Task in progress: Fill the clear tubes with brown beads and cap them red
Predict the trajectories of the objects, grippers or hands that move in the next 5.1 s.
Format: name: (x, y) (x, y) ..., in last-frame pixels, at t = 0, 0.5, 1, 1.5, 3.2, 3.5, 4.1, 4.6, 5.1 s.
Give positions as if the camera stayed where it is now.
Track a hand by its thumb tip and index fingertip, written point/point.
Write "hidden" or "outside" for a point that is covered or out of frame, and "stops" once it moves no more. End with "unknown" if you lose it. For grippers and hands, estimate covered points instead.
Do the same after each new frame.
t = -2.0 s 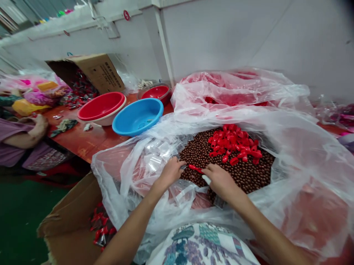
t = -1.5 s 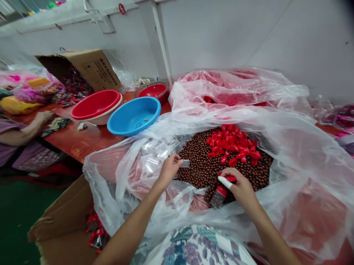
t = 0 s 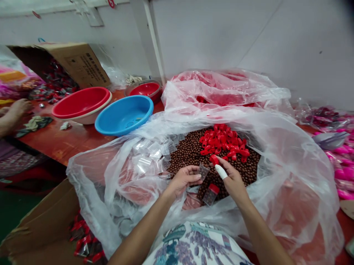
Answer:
clear plastic tube: (202, 173) (202, 174) (202, 176) (198, 185) (190, 203) stops
red plastic cap: (215, 160) (210, 160) (206, 170) (200, 176) (198, 201) stops
clear plastic tube: hidden hidden hidden hidden (167, 159) (178, 161) (198, 156) (199, 158) (197, 166)
red plastic cap: hidden hidden hidden hidden (204, 152) (213, 153) (221, 181) (228, 174) (226, 171)
left hand: (201, 177)/(201, 169) (201, 180)/(202, 171) (202, 182)/(203, 172) (196, 168)/(205, 172) (168, 168)/(169, 162) (178, 162)/(180, 158) (200, 160)/(198, 154) (200, 164)/(200, 157) (198, 170)/(198, 162)
right hand: (217, 167)/(215, 157) (215, 169)/(210, 156) (215, 178)/(205, 168) (200, 191)/(200, 173) (212, 158)/(204, 151) (213, 158)/(211, 149) (228, 188)/(222, 177) (225, 182)/(225, 175) (224, 176)/(229, 161)

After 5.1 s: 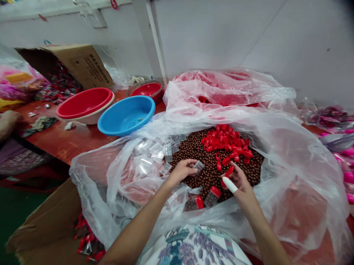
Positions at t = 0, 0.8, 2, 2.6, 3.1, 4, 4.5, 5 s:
clear plastic tube: (198, 167) (203, 164) (205, 181) (202, 184) (201, 190) (198, 196) (200, 198) (206, 202)
red plastic cap: (228, 173) (231, 176) (207, 174) (206, 176) (202, 179) (198, 185) (200, 188) (202, 193)
left hand: (199, 172)/(199, 163) (203, 169)/(203, 159) (206, 186)/(203, 173) (200, 168)/(203, 168) (195, 170)/(204, 167) (195, 174)/(204, 173) (198, 174)/(214, 185) (170, 180)/(171, 175)
right hand: (226, 178)/(231, 162) (227, 177)/(233, 175) (206, 188)/(209, 169) (204, 193)/(208, 169) (200, 195)/(203, 171) (202, 199)/(197, 178) (202, 203)/(198, 182) (217, 212)/(209, 187)

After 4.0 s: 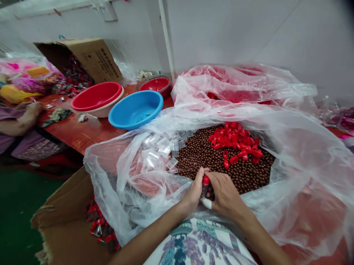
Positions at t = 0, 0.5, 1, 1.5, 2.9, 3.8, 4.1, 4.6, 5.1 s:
clear plastic tube: (205, 191) (208, 193) (213, 197) stops
red plastic cap: (206, 180) (208, 183) (210, 187) stops
clear plastic tube: hidden hidden (172, 163) (194, 160) (209, 161) (214, 174) (212, 174) (204, 183) (205, 184)
red plastic cap: hidden hidden hidden hidden (234, 168) (217, 167) (215, 167) (212, 174) (208, 174)
left hand: (202, 169)/(211, 170) (205, 170)/(221, 182) (176, 174)/(177, 169) (195, 161)/(195, 157) (210, 165)/(210, 159) (213, 177)/(211, 171) (214, 177)/(213, 166) (206, 168)/(212, 164) (204, 167)/(212, 177)
right hand: (208, 194)/(204, 173) (208, 198)/(205, 177) (223, 208)/(216, 183) (226, 159)/(227, 153) (237, 168)/(231, 159) (212, 182)/(216, 163) (213, 182)/(214, 164) (219, 177)/(216, 170) (206, 189)/(209, 168)

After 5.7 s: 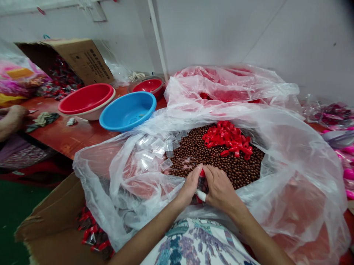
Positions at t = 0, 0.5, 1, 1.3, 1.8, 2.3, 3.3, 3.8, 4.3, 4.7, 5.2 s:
clear plastic tube: (201, 183) (201, 192) (190, 199) stops
red plastic cap: (202, 173) (202, 180) (190, 188) stops
clear plastic tube: hidden hidden (184, 162) (200, 157) (208, 157) (205, 167) (203, 181) (200, 180) (202, 182) (202, 184) (200, 190)
red plastic cap: hidden hidden (230, 149) (229, 156) (231, 162) (224, 164) (205, 173) (205, 171) (203, 171) (204, 174) (202, 180)
left hand: (200, 168)/(205, 165) (191, 167)/(196, 163) (187, 163)/(189, 157) (204, 160)/(204, 154) (210, 162)/(209, 153) (206, 171)/(207, 161) (196, 165)/(214, 176) (199, 164)/(211, 169) (199, 163)/(212, 172) (201, 167)/(209, 164) (199, 172)/(208, 168)
right hand: (202, 187)/(201, 167) (205, 199)/(202, 177) (235, 157)/(225, 148) (231, 160)/(229, 155) (231, 166)/(228, 158) (227, 168)/(222, 158) (204, 188)/(204, 168) (211, 180)/(210, 165) (202, 191)/(204, 166) (202, 189)/(202, 169) (203, 196)/(202, 174)

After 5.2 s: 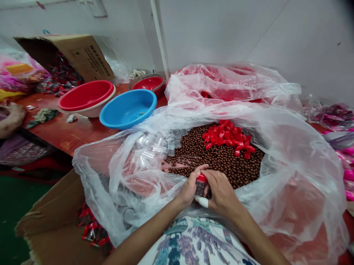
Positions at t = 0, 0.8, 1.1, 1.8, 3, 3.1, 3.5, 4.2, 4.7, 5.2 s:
clear plastic tube: (200, 188) (198, 198) stops
red plastic cap: (201, 178) (198, 187) stops
clear plastic tube: hidden (173, 146) (189, 164) (197, 152) (198, 162) (198, 162) (197, 163) (204, 176) (203, 177) (198, 185)
red plastic cap: hidden hidden hidden (212, 141) (224, 165) (223, 164) (217, 162) (202, 163) (202, 165) (196, 174)
left hand: (198, 171)/(208, 166) (176, 152)/(173, 143) (187, 171)/(190, 158) (200, 156)/(199, 152) (198, 165)/(200, 157) (196, 166)/(199, 158) (197, 167)/(200, 159) (205, 178)/(205, 170) (205, 176)/(204, 170) (195, 161)/(207, 167)
right hand: (202, 194)/(202, 172) (203, 166)/(200, 157) (197, 158)/(192, 153) (217, 145)/(211, 138) (224, 165)/(223, 157) (223, 165)/(221, 157) (220, 168)/(217, 158) (211, 171)/(206, 162) (203, 183)/(204, 163) (200, 191)/(198, 173)

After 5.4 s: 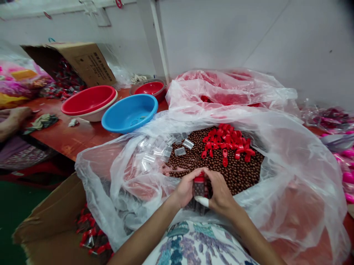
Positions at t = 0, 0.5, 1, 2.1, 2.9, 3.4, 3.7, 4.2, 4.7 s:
clear plastic tube: (199, 188) (198, 189) (201, 188) (201, 193) (202, 189) (192, 204) stops
red plastic cap: (199, 178) (201, 178) (202, 177) (203, 182) (204, 178) (193, 193) stops
clear plastic tube: (180, 151) (180, 151) (180, 151) (180, 151) (180, 151) (180, 151) (185, 158) (205, 163) (200, 163)
left hand: (200, 171)/(207, 168) (199, 170)/(209, 172) (196, 168)/(203, 166) (199, 172)/(206, 171) (202, 172)/(209, 169) (179, 154)/(181, 149) (187, 162)/(188, 158) (207, 169)/(209, 161) (199, 168)/(200, 160)
right hand: (202, 194)/(204, 171) (201, 192)/(202, 171) (201, 193)/(202, 170) (204, 197)/(204, 178) (202, 194)/(204, 174) (203, 207)/(201, 179) (228, 171)/(224, 161) (226, 165)/(223, 155) (227, 165)/(231, 155)

